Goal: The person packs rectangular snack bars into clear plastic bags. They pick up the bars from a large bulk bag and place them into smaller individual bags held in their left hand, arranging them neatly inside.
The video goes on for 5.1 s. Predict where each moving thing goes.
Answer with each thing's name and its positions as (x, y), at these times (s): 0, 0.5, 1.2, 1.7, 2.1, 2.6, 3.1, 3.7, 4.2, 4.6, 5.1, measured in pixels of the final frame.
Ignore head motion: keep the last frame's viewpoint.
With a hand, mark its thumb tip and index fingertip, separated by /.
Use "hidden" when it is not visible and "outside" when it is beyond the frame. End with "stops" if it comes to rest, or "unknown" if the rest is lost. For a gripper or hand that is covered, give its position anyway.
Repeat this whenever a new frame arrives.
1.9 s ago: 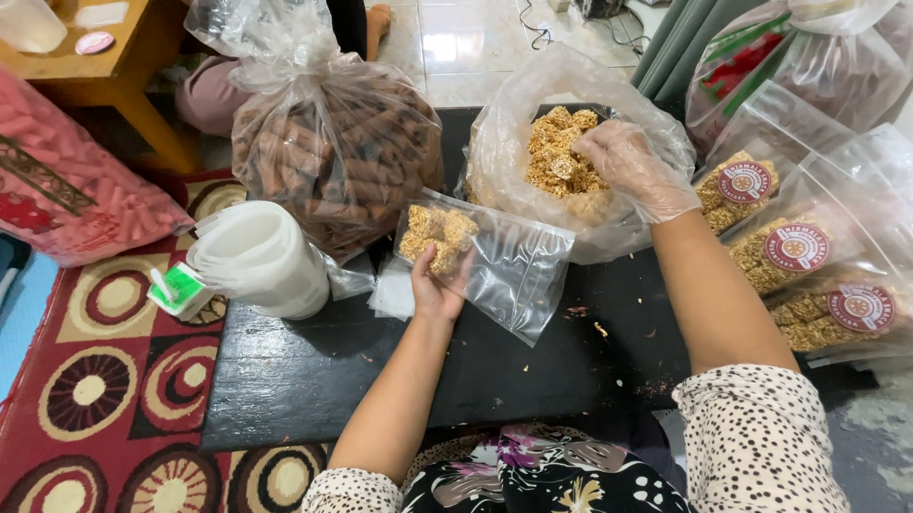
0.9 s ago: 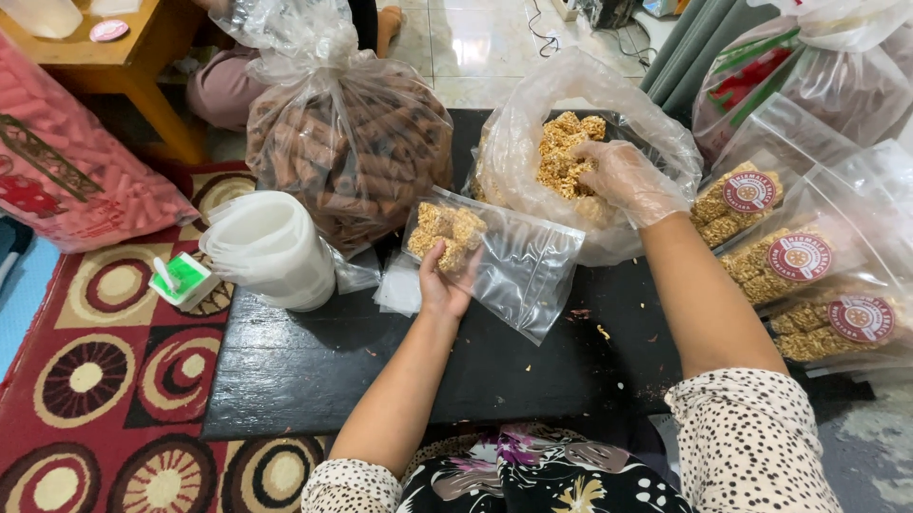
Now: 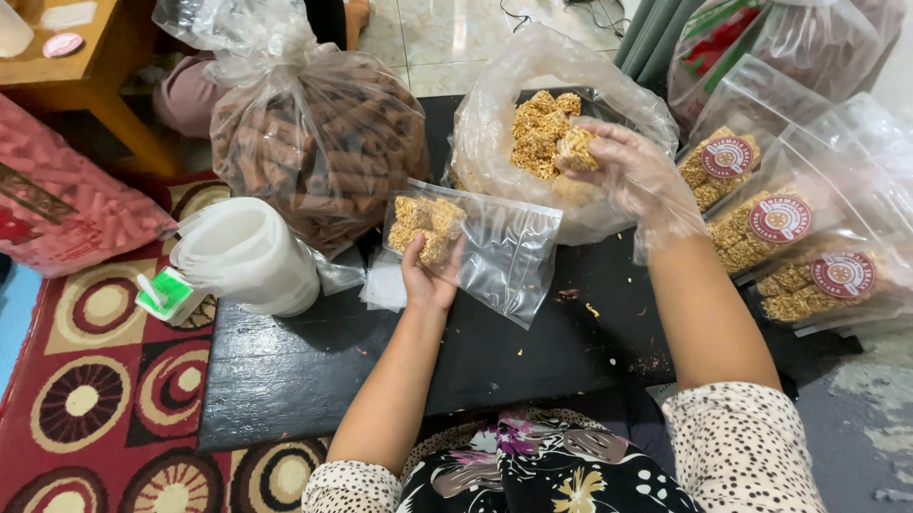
golden puffed snack bar: (575, 147) (562, 284) (479, 248) (468, 231) (470, 223) (463, 219) (447, 222) stops
left hand: (419, 236)/(433, 232) (419, 238)/(433, 234) (429, 229)/(435, 223) (437, 233)/(441, 232) (448, 232)/(449, 227) (454, 234)/(448, 225) (432, 227)/(440, 224) (447, 231)/(446, 227) (440, 234)/(438, 231) (446, 227)/(447, 225) (451, 230)/(453, 228)
right hand: (587, 145)/(579, 132) (567, 285)/(553, 266) (477, 259)/(479, 232) (472, 253)/(483, 226) (472, 243)/(485, 222) (469, 227)/(482, 214) (461, 248)/(460, 227) (468, 261)/(449, 244) (476, 264)/(461, 230) stops

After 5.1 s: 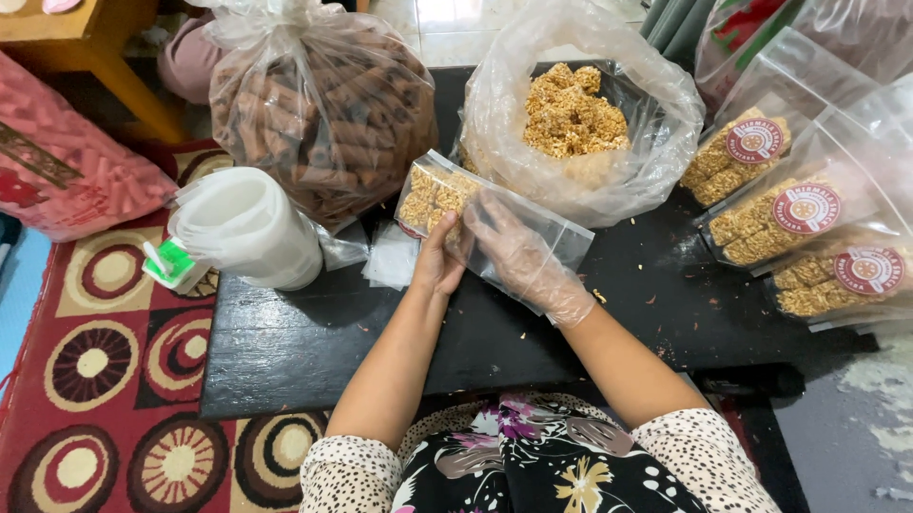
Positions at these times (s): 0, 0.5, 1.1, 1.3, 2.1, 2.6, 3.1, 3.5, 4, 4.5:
clear zip pouch being filled with snack bars: (492, 228) (494, 227) (491, 230) (490, 227) (475, 226) stops
left hand: (457, 208)/(459, 206) (450, 211)/(459, 208) (451, 208)/(457, 208) (448, 209)/(455, 209) (432, 207)/(448, 208) (429, 209)/(436, 207) stops
right hand: (481, 242)/(464, 212) (475, 257)/(459, 250) (478, 247)/(460, 220) (485, 249)/(464, 241) (537, 274)/(525, 283) (617, 122)/(616, 111) (568, 163)/(561, 136) (566, 178)/(553, 148) (616, 153)/(624, 157) (614, 159)/(594, 139)

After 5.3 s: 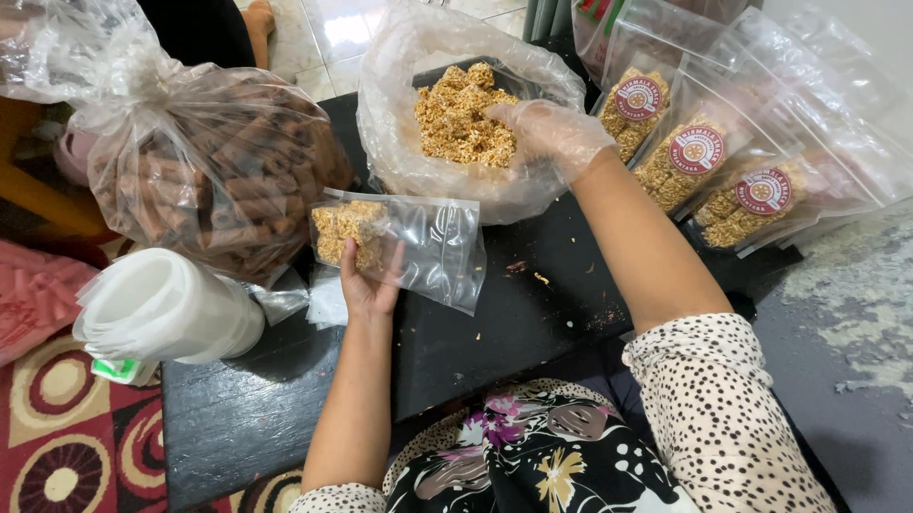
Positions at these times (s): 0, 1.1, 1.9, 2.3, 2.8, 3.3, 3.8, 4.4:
right hand: (521, 179)/(485, 108) (492, 198)/(481, 115) (523, 105)/(496, 87) (523, 103)/(494, 90) (484, 80)/(470, 61) (465, 85)/(470, 82) (455, 77)/(459, 65) (440, 97)/(447, 68)

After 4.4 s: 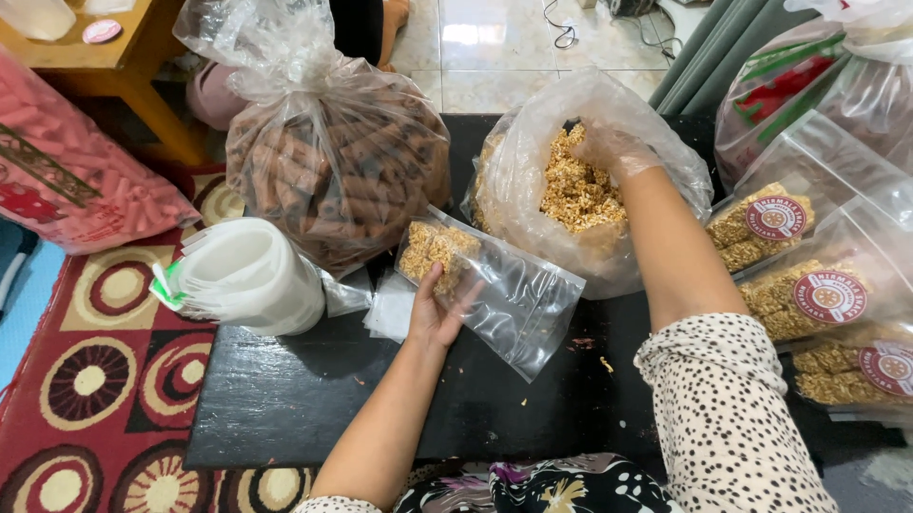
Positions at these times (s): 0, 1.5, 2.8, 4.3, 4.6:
golden puffed snack bar: hidden (583, 353) (467, 307) (460, 293) (456, 292)
right hand: (560, 149)/(575, 123) (587, 355)/(576, 325) (463, 305)/(466, 287) (616, 314)/(606, 297) (597, 205)/(588, 192)

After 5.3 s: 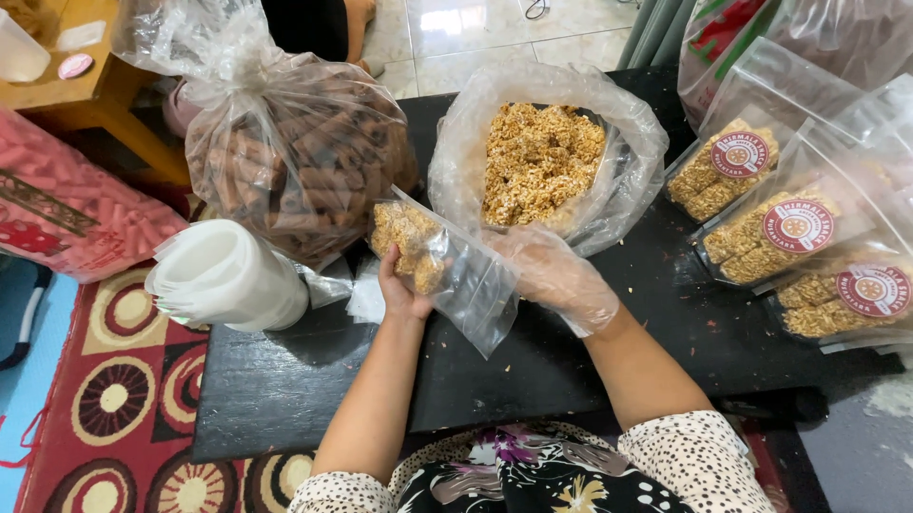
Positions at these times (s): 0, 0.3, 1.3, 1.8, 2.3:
right hand: (481, 257)/(478, 261) (480, 267)/(485, 280) (486, 131)/(477, 129) (500, 123)/(505, 137) (505, 105)/(503, 145)

